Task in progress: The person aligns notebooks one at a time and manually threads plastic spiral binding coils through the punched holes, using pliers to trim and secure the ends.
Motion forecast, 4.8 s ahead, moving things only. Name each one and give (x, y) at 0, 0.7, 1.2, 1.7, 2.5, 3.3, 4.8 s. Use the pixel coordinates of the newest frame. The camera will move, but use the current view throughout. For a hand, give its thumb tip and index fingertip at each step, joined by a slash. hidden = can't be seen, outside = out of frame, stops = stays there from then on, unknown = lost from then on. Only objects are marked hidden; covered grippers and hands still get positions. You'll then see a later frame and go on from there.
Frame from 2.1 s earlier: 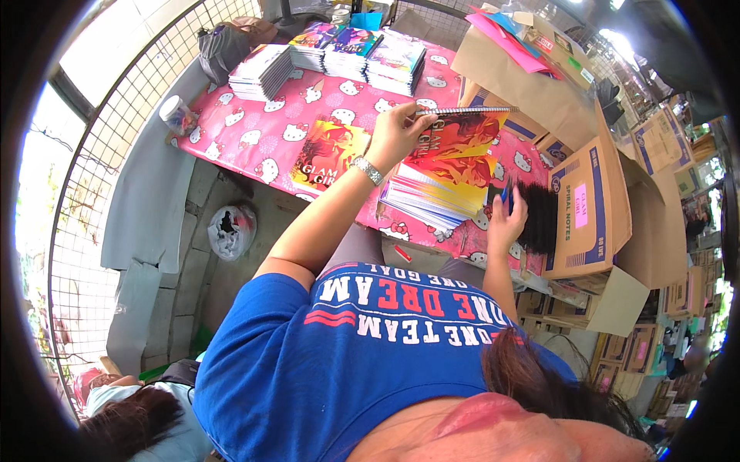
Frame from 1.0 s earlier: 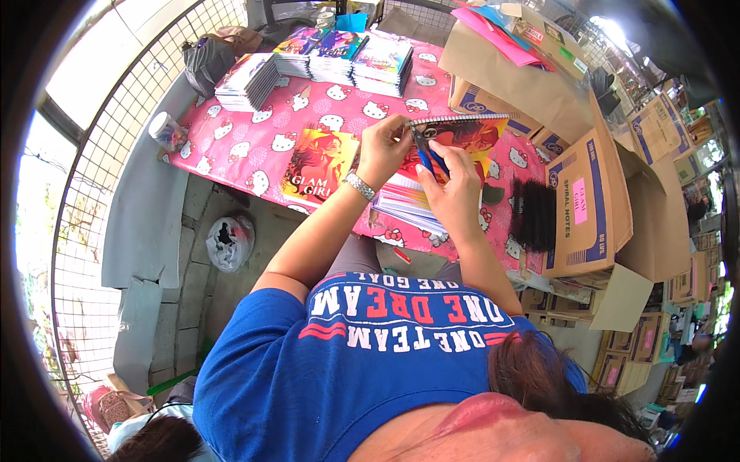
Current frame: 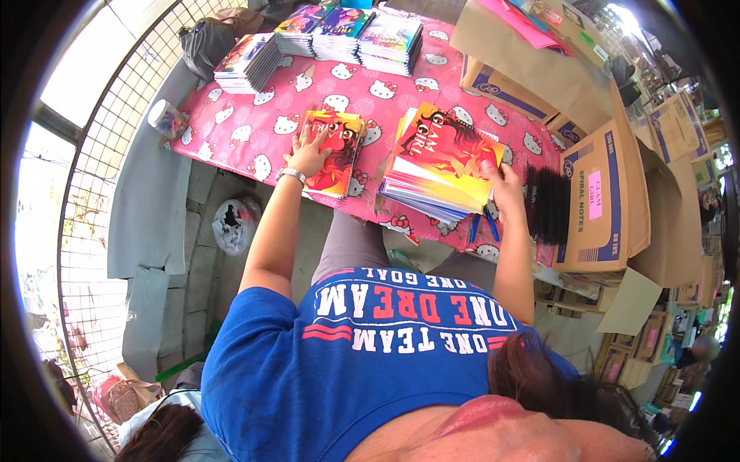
red and yellow Glam Girl notebook: (449, 150) (447, 144) (425, 137) (435, 138) (431, 133) (435, 139) (445, 141)
dark green rubber pad: (511, 184) (511, 184) (511, 184) (511, 184) (511, 184) (511, 184) (493, 175)
black spiral coil: hidden hidden hidden hidden (501, 150) (513, 161) (492, 151)
left hand: (331, 152)/(326, 128) (412, 141)/(406, 114) (479, 139)/(492, 129) (475, 145)/(482, 137) (479, 146)/(481, 136) (485, 161)/(489, 143) (460, 159)/(457, 142)
right hand: (489, 165)/(489, 166) (469, 161)/(489, 138) (482, 165)/(494, 146) (537, 178)/(539, 169) (513, 156)/(506, 147) (508, 165)/(513, 143) (490, 156)/(509, 157)

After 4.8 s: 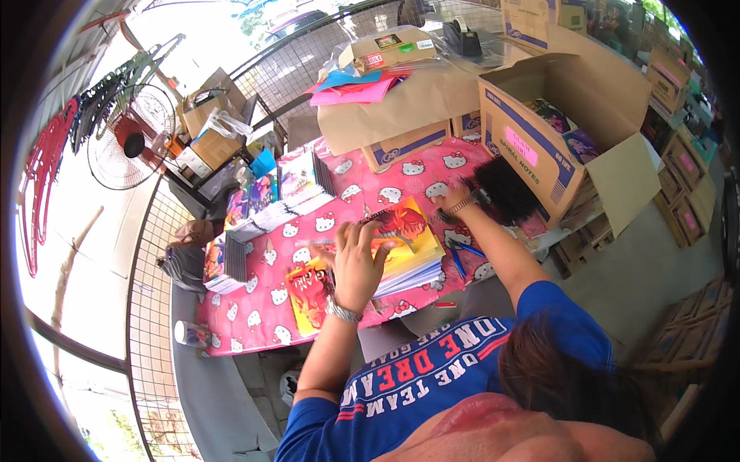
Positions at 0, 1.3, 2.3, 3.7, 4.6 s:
red and yellow Glam Girl notebook: (372, 237) (377, 238) (375, 240) (384, 233) (389, 236)
dark green rubber pad: (447, 214) (395, 214) (386, 207) (387, 193) (363, 199)
black spiral coil: (399, 216) (411, 228) (416, 228) (411, 222) (396, 217)
left hand: (384, 243)/(372, 235) (397, 239)/(378, 227) (386, 237)/(364, 226) (376, 229)/(358, 219) (357, 228)/(345, 224)
right hand: (430, 205)/(445, 190) (404, 226)/(390, 224) (382, 205)/(368, 209) (381, 201)/(367, 206) (353, 200)/(343, 210)

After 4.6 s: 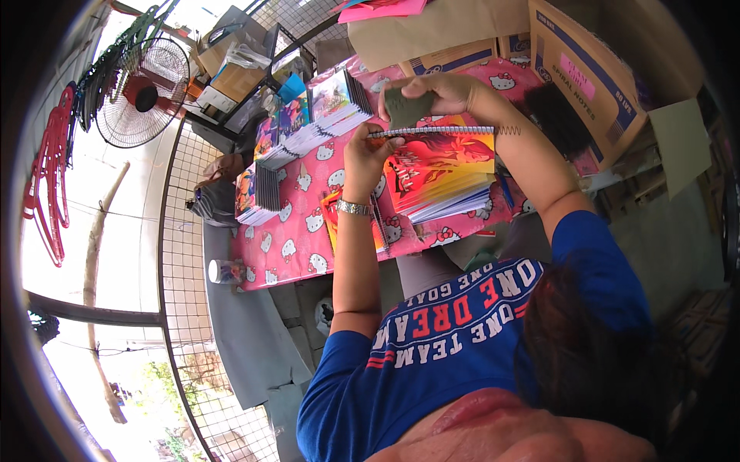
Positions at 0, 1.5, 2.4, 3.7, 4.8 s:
red and yellow Glam Girl notebook: (437, 150) (400, 137) (345, 207) stops
red and yellow Glam Girl notebook: hidden (428, 179) (436, 153) (428, 137) (409, 138)
blue-handled pliers: (505, 188) (439, 151) (510, 178) stops
dark green rubber pad: (407, 107) (497, 133) (497, 133) hidden (490, 130)
black spiral coil: (445, 129) (389, 114) hidden hidden hidden
black spiral coil: hidden hidden hidden (479, 114) (460, 138)
left hand: (400, 139)/(385, 135) (358, 163)/(357, 159) (391, 138)/(392, 132) (421, 126)/(413, 120) (444, 138)/(440, 129)
right hand: (396, 107)/(383, 118) (441, 151)/(437, 129) (530, 126)/(533, 122) (468, 115)/(461, 106) (481, 118)/(491, 112)

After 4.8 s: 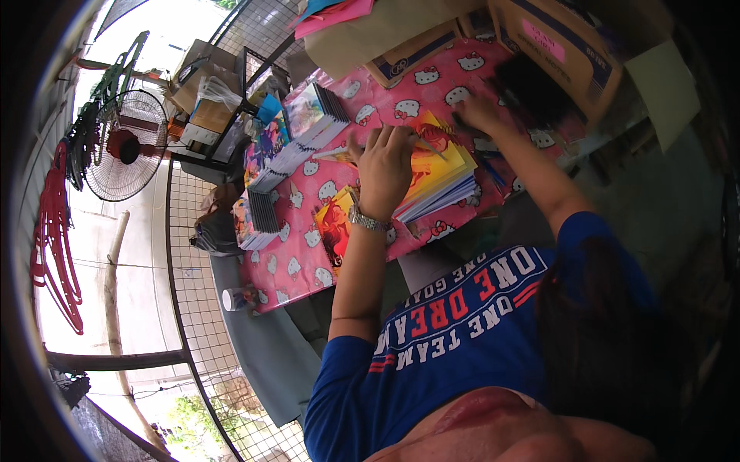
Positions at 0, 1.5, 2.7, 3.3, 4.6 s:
red and yellow Glam Girl notebook: (376, 152) (409, 161) (402, 143) (417, 146) (387, 135)
blue-handled pliers: (489, 165) (489, 165) (489, 165) (489, 165) (412, 158)
dark green rubber pad: (465, 120) (421, 114) (389, 118) (380, 114) (456, 127)
black spiral coil: (428, 139) (443, 148) (427, 128) (427, 124) (369, 114)
left hand: (411, 143)/(407, 135) (422, 157)/(390, 147) (397, 145)/(368, 140) (381, 147)/(366, 144) (349, 152)/(349, 151)
right hand: (453, 109)/(463, 100) (423, 132)/(394, 135) (390, 116)/(372, 122) (381, 110)/(360, 121) (424, 173)/(414, 135)

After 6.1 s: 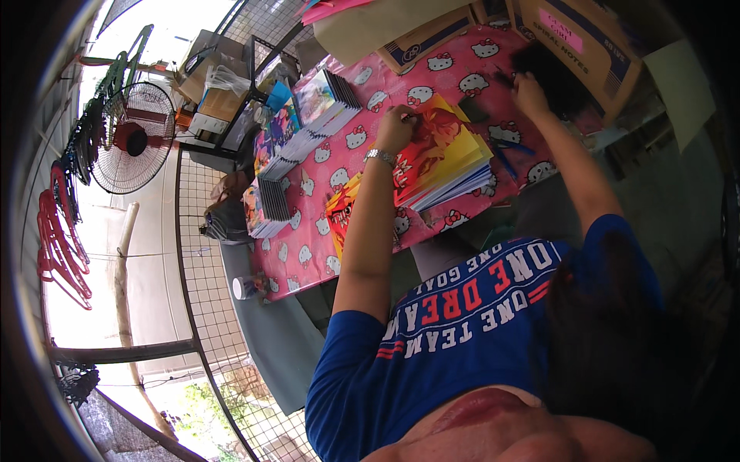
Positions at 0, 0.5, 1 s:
red and yellow Glam Girl notebook: (431, 148) (412, 135) (405, 134)
black spiral coil: (506, 80) (456, 92) (450, 106)
left hand: (413, 118)/(410, 111) (395, 123)/(392, 112) (408, 124)/(394, 118)
right hand: (517, 88)/(514, 80) (450, 93)/(443, 83) (453, 108)/(442, 102)

